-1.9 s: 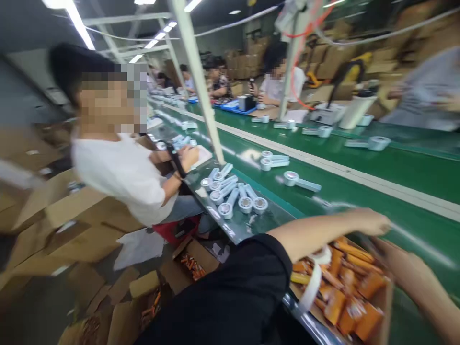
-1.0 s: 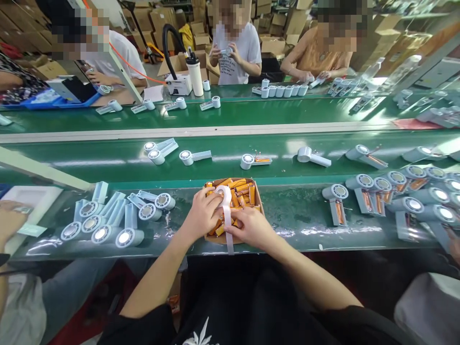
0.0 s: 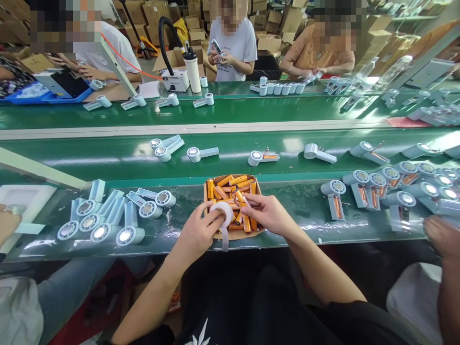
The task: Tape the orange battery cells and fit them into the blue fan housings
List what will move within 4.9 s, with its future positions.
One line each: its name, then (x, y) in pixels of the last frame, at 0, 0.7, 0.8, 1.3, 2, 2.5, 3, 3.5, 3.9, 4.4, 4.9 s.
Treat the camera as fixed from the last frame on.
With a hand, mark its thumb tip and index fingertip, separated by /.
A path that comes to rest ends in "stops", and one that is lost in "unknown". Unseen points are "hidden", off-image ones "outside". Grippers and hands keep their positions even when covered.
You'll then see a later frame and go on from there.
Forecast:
white tape roll: (221, 214) (234, 217) (234, 212) (233, 210) (247, 198) (233, 209) (233, 209) (233, 209) (233, 209) (219, 204) (208, 207)
light blue fan housing: (201, 153) (201, 153) (201, 153) (201, 153) (201, 153) (225, 155) (233, 161) (232, 160) (239, 152) (245, 153) (245, 153)
orange battery cell: (242, 200) (252, 219) (253, 216) (276, 182) (269, 217) (281, 188) (242, 157) (243, 153) (245, 149) (251, 150) (251, 150)
left hand: (211, 222)/(227, 219) (227, 221)/(235, 223) (230, 219)/(236, 220) (242, 225)/(241, 217) (262, 199)/(261, 207) (221, 162)/(223, 161) (226, 160)/(229, 162) (237, 156)/(234, 155) (234, 166)/(235, 163) (217, 211)/(222, 207) (206, 215)/(211, 212)
right hand: (238, 211)/(233, 198) (244, 223)/(254, 225) (242, 217)/(246, 217) (272, 185)/(268, 179) (246, 230)/(242, 216) (272, 193)/(269, 175) (239, 159)/(235, 154) (232, 170)/(232, 166) (261, 164)/(255, 162) (239, 247)/(245, 250) (216, 192)/(218, 190)

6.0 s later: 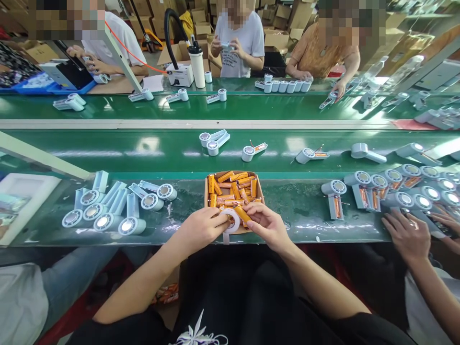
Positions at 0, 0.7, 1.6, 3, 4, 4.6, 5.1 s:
white tape roll: (229, 221) (242, 214) (233, 205) (233, 205) (217, 235) (200, 221) (211, 222)
light blue fan housing: (218, 144) (218, 144) (233, 140) (248, 154) (287, 146) stops
orange battery cell: (243, 216) (263, 195) (273, 193) hidden (296, 148) stops
left hand: (225, 224)/(227, 226) (249, 227)/(251, 224) (234, 148)/(232, 147) (249, 149)/(245, 149) (223, 227)/(218, 226) (187, 218)/(199, 218) (211, 214)/(215, 213)
right hand: (245, 221)/(247, 212) (274, 188)/(276, 186) (277, 195)/(287, 184) (246, 157)/(244, 158) (231, 238)/(232, 225) (225, 229)/(224, 226) (243, 198)/(233, 201)

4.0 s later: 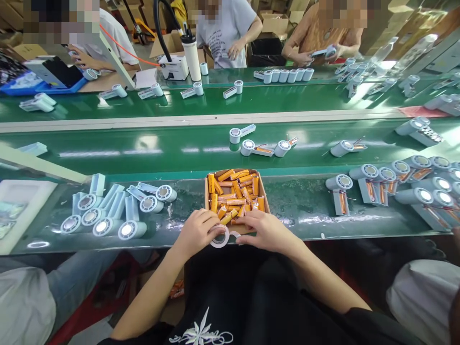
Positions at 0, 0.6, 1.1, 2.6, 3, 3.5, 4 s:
white tape roll: (219, 236) (200, 224) (213, 225) (245, 193) (241, 191) stops
light blue fan housing: (241, 133) (241, 133) (241, 133) (241, 133) (272, 126) (246, 153) (251, 159)
orange battery cell: hidden hidden (243, 199) (352, 182) (350, 196) (315, 190) (257, 158)
left hand: (225, 228)/(220, 227) (187, 223)/(199, 221) (212, 217)/(216, 214) (252, 194)/(253, 186) (265, 141)/(268, 128) (235, 162)/(237, 162) (244, 160)/(245, 160)
right hand: (234, 239)/(234, 226) (227, 230)/(227, 227) (245, 199)/(235, 201) (348, 182)/(351, 178) (340, 198)/(351, 193) (311, 190)/(308, 184) (252, 159)/(252, 155)

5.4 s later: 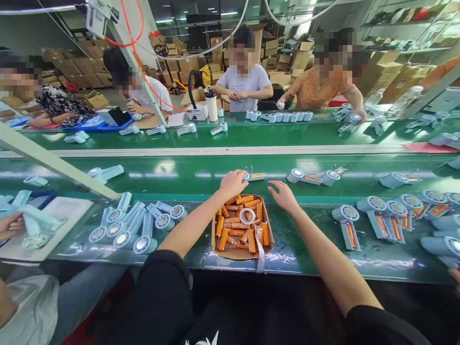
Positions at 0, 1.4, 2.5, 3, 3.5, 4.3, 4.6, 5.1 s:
white tape roll: (247, 216) (222, 227) (244, 231) (241, 218) (248, 231) (242, 225) stops
light blue fan housing: (251, 176) (292, 179) stops
light blue fan housing: (172, 210) (172, 210) (172, 210) (172, 210) (172, 210) (198, 201) (220, 190) (235, 185)
orange battery cell: (257, 176) (301, 178) stops
orange battery cell: hidden hidden (248, 225) (252, 218) (289, 196) (288, 215) (282, 197) (245, 177)
left hand: (247, 186)/(247, 180) (217, 240)/(223, 234) (242, 241)/(251, 234) (255, 230)/(248, 216) (253, 238)/(252, 235) (192, 215)/(197, 205) (211, 196)/(216, 195) (228, 187)/(231, 188)
right hand: (270, 188)/(266, 185) (246, 223)/(248, 220) (255, 226)/(254, 210) (258, 214)/(265, 202) (290, 195)/(301, 189) (302, 221)/(311, 213) (289, 208)/(294, 197) (242, 181)/(241, 172)

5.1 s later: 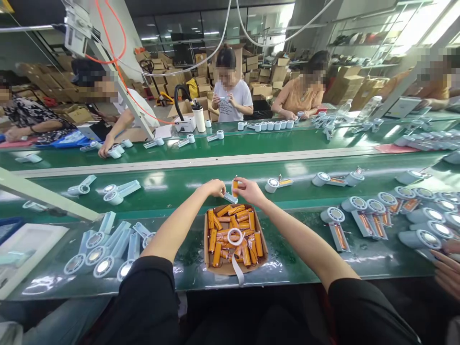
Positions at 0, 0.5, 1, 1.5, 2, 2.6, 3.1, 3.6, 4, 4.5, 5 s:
white tape roll: (235, 237) (235, 237) (235, 237) (235, 237) (226, 238) (212, 242) (222, 245) (229, 255) (235, 251) (231, 245) (231, 245)
light blue fan housing: (226, 196) (227, 197) (226, 194) (267, 197) stops
light blue fan housing: (124, 192) (124, 192) (124, 192) (124, 192) (124, 192) (124, 192) (124, 192) (124, 192) (124, 192) (124, 192) (187, 190)
orange battery cell: (235, 188) (233, 191) (243, 192) (257, 193) stops
orange battery cell: hidden hidden hidden hidden hidden hidden hidden (237, 253) (249, 236) (302, 228) (304, 230)
left hand: (220, 198)/(223, 198) (227, 198)/(227, 195) (235, 190)/(233, 186) (234, 208)/(235, 204) (223, 246)/(229, 244) (207, 254)/(214, 250) (213, 254)/(225, 253) (225, 260)/(227, 261) (241, 256)/(242, 251) (187, 209)/(186, 208) (201, 194)/(199, 188)
right hand: (233, 191)/(232, 181) (236, 195)/(232, 187) (236, 200)/(232, 194) (255, 209)/(249, 208) (239, 262)/(243, 274) (239, 233)/(235, 230) (240, 225)/(235, 217) (235, 262)/(245, 257) (247, 231)/(250, 223) (305, 225)/(319, 219) (301, 227)/(309, 217)

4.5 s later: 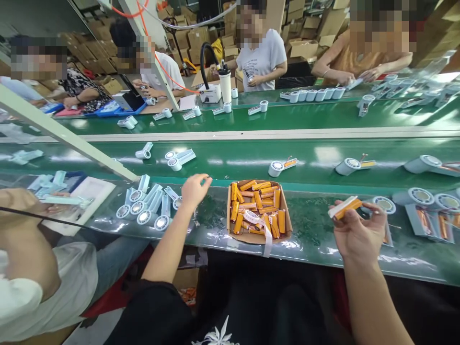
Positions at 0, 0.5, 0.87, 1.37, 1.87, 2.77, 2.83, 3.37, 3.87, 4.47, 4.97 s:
white tape roll: (252, 218) (252, 218) (252, 218) (252, 218) (252, 218) (250, 212) (249, 210) (240, 210) (253, 214) (255, 217) (259, 222)
light blue fan housing: (180, 159) (213, 158) (239, 167) (240, 165) (245, 166) (262, 165) stops
orange battery cell: (346, 208) (349, 210) (267, 163) hidden hidden (272, 169) stops
orange battery cell: hidden hidden hidden hidden hidden hidden hidden hidden hidden (267, 191) (283, 202)
left hand: (211, 178)/(210, 177) (224, 166)/(222, 160) (236, 171)/(236, 171) unknown
right hand: (344, 206)/(363, 203) (338, 208)/(349, 200) (262, 162)/(265, 153) (245, 171)/(243, 166) (245, 175)/(246, 171) (270, 219)/(266, 214) (263, 228)/(262, 230) (266, 194)/(264, 188) (256, 191)/(255, 182) (267, 196)/(264, 183) (278, 203)/(279, 199)

